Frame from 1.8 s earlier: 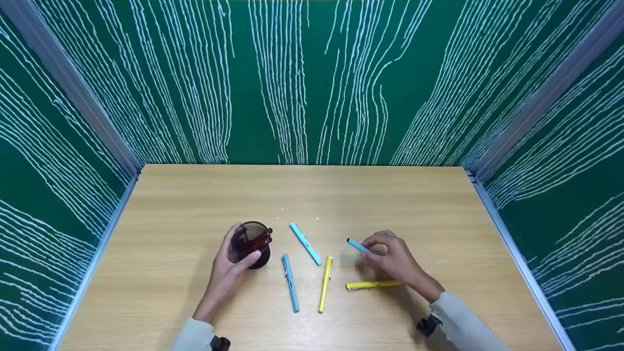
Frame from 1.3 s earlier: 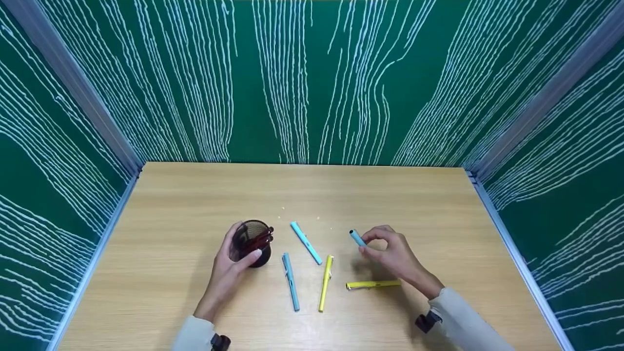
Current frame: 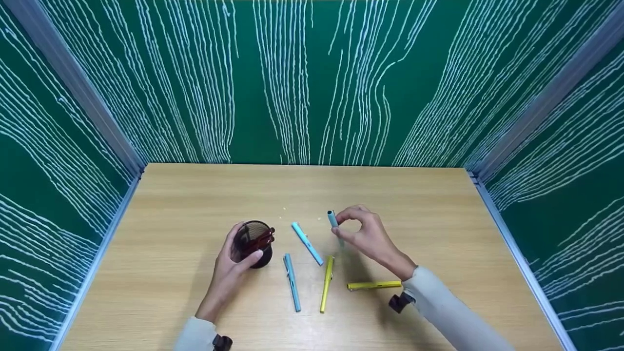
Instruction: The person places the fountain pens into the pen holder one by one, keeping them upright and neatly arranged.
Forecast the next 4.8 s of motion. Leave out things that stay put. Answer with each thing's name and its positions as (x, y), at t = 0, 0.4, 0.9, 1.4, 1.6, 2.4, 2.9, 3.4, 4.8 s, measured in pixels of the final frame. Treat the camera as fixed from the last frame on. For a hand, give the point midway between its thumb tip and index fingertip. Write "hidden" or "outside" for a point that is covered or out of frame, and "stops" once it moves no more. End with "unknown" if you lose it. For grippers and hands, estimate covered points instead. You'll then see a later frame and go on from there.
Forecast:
teal blue fountain pen: (336, 229) (327, 227) (316, 223) (307, 214) (303, 212) (290, 211) (277, 216) (268, 224) (254, 245)
right hand: (345, 226) (336, 222) (325, 219) (319, 211) (316, 208) (302, 207) (288, 211) (279, 219) (282, 233)

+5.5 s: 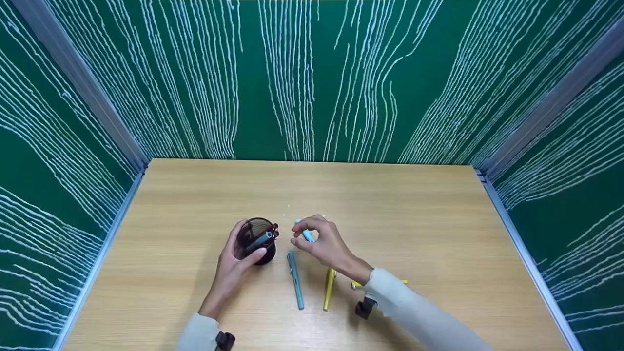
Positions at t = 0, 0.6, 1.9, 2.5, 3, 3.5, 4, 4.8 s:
yellow fountain pen: (357, 285) (357, 285) (357, 285) (378, 285) stops
right hand: (304, 235) (324, 245) (363, 277) (372, 285) (375, 287) stops

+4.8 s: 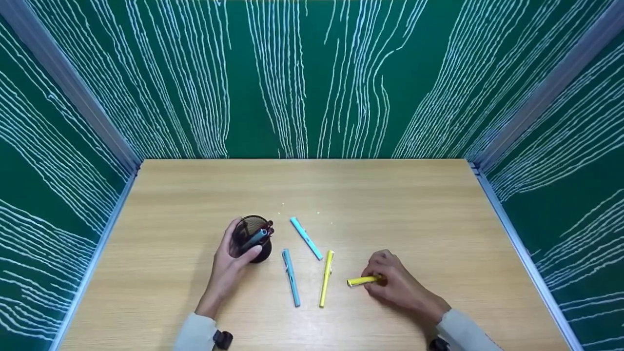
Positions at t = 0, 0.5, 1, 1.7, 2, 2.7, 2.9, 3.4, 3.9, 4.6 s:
yellow fountain pen: (373, 279) (375, 277) (374, 265) (367, 254) (360, 249) (344, 241) (340, 240) (329, 236) (319, 237) (299, 235)
right hand: (375, 281) (375, 277) (376, 264) (372, 253) (366, 249) (353, 241) (349, 240) (339, 236) (330, 233) (312, 231)

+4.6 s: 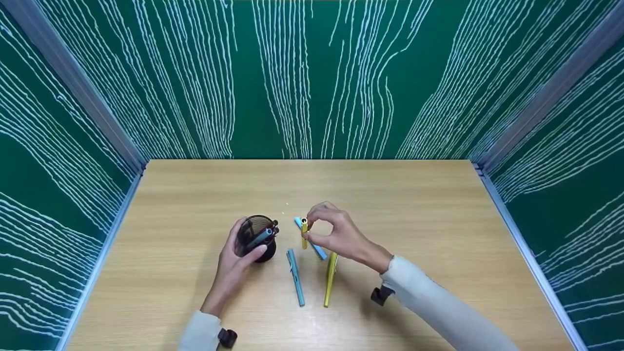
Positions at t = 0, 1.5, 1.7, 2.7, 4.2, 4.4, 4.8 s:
yellow fountain pen: (304, 235) (279, 224) (274, 220) (270, 221) (259, 234) stops
right hand: (317, 231) (296, 216) (292, 213) (288, 216) (303, 221) (310, 225) (322, 229)

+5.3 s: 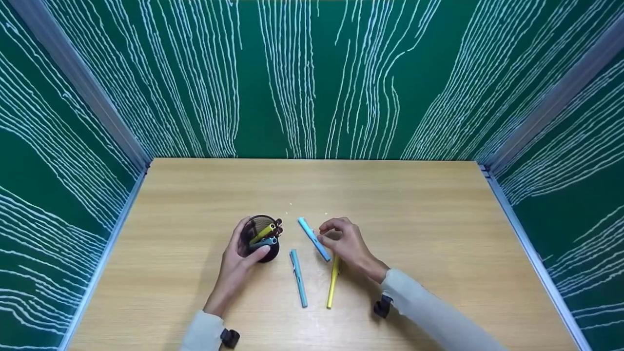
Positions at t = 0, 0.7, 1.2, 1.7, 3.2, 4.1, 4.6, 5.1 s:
light blue fountain pen: (314, 239) (314, 239) (312, 230) (314, 228) (345, 229) (345, 243) (330, 246) (316, 245)
right hand: (331, 232) (325, 230) (322, 229) (321, 229) (341, 217) (339, 218) (327, 221) (320, 223)

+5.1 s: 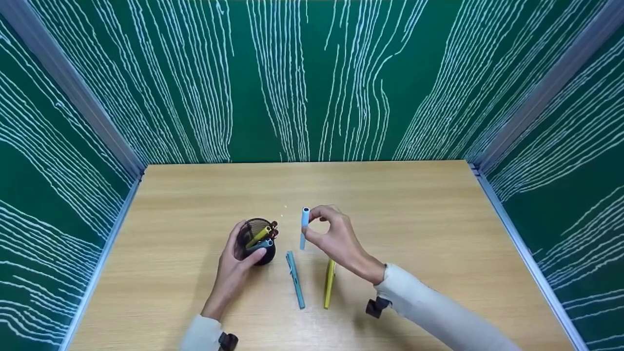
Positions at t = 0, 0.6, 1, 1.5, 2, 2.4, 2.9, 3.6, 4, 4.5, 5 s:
light blue fountain pen: (304, 229) (292, 228) (281, 226) (275, 223) (267, 222) (265, 222) (268, 227) (267, 233) (263, 237) (255, 230) (255, 230)
right hand: (315, 223) (304, 222) (293, 222) (286, 217) (279, 216) (278, 215) (284, 222) (283, 229) (289, 231) (306, 232) (324, 239)

